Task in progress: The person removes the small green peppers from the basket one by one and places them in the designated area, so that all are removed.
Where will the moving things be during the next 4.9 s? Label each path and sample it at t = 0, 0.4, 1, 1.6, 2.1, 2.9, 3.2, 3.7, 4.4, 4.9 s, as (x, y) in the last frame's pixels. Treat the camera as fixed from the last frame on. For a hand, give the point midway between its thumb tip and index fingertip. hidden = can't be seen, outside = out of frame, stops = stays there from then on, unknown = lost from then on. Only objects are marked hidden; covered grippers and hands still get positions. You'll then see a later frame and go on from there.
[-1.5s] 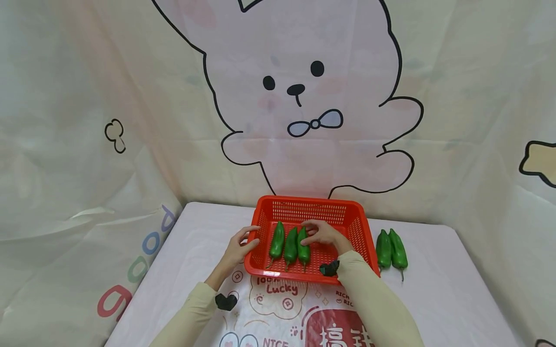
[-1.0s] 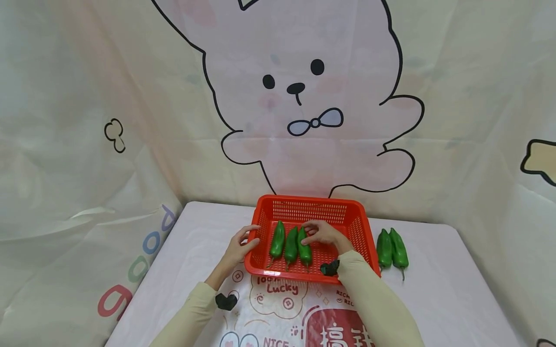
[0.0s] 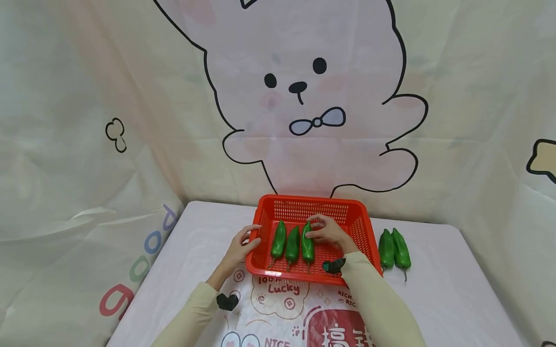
small green pepper: (308, 244) (308, 237) (313, 219) (319, 216) (326, 223) (349, 230) (362, 234) (383, 237) (415, 248) (424, 254)
right hand: (310, 229) (312, 221) (321, 203) (329, 199) (335, 205) (358, 212) (371, 216) (392, 219) (426, 232) (430, 238)

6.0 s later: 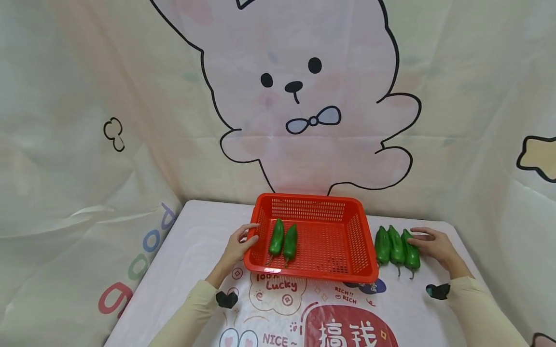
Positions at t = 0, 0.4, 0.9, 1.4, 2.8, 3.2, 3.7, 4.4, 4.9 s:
right hand: (415, 237) (421, 236) (418, 225) (390, 223) (319, 216) (309, 215) (305, 216) (301, 222) (297, 228)

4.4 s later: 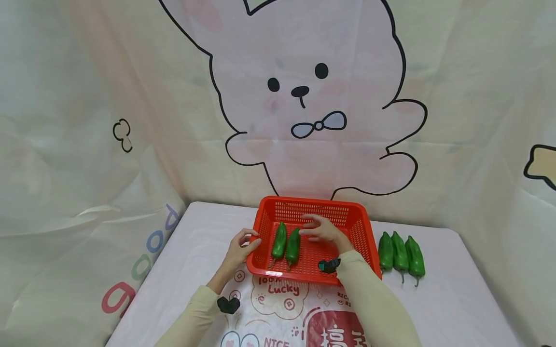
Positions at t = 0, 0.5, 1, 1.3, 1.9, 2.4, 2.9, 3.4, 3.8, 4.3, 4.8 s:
small green pepper: (293, 248) (293, 248) (293, 248) (293, 249) (294, 251) (294, 250) (294, 247) (294, 243) (295, 238) (298, 230) (303, 225)
right hand: (305, 226) (300, 231) (298, 234) (298, 236) (300, 237) (300, 235) (299, 230) (300, 227) (301, 221) (307, 214) (311, 209)

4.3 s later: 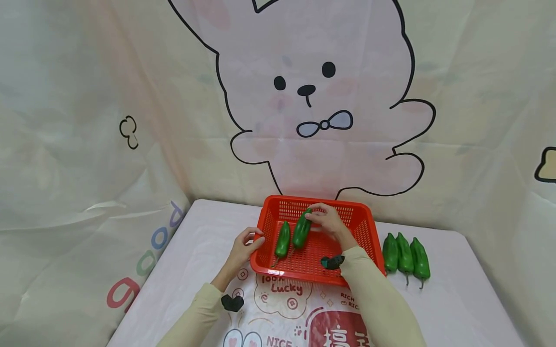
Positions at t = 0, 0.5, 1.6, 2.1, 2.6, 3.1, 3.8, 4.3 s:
small green pepper: (302, 229) (307, 225) (321, 222) (331, 223) (350, 226) (372, 229) (413, 242) (432, 252)
right hand: (311, 213) (316, 209) (328, 203) (338, 204) (357, 207) (382, 211) (426, 224) (441, 234)

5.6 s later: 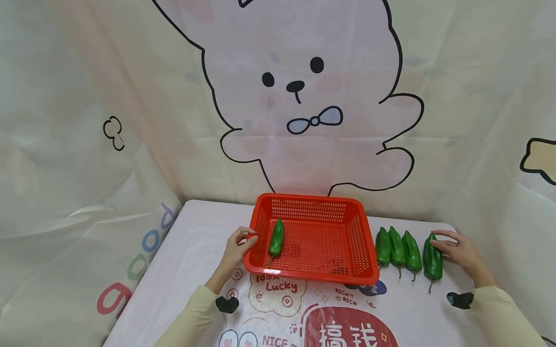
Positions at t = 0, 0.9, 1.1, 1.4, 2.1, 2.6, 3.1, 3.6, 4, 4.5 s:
right hand: (434, 240) (434, 239) (434, 239) (438, 239) (425, 242) (405, 236) (384, 234) (356, 229) (332, 227) (310, 225)

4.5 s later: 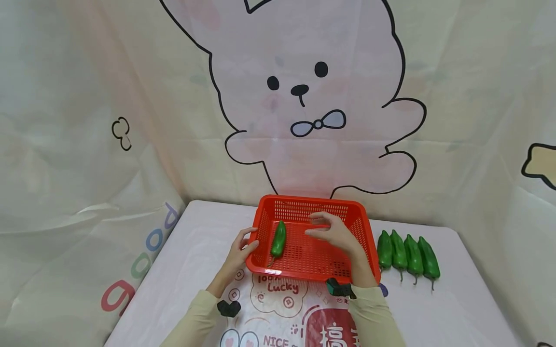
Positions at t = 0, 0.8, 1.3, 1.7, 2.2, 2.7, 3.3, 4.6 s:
small green pepper: (279, 240) (279, 240) (279, 240) (279, 240) (279, 240) (278, 241) (278, 242) (283, 224)
right hand: (312, 227) (298, 219) (295, 222) (293, 225) (287, 227) (283, 229) (282, 229) (291, 211)

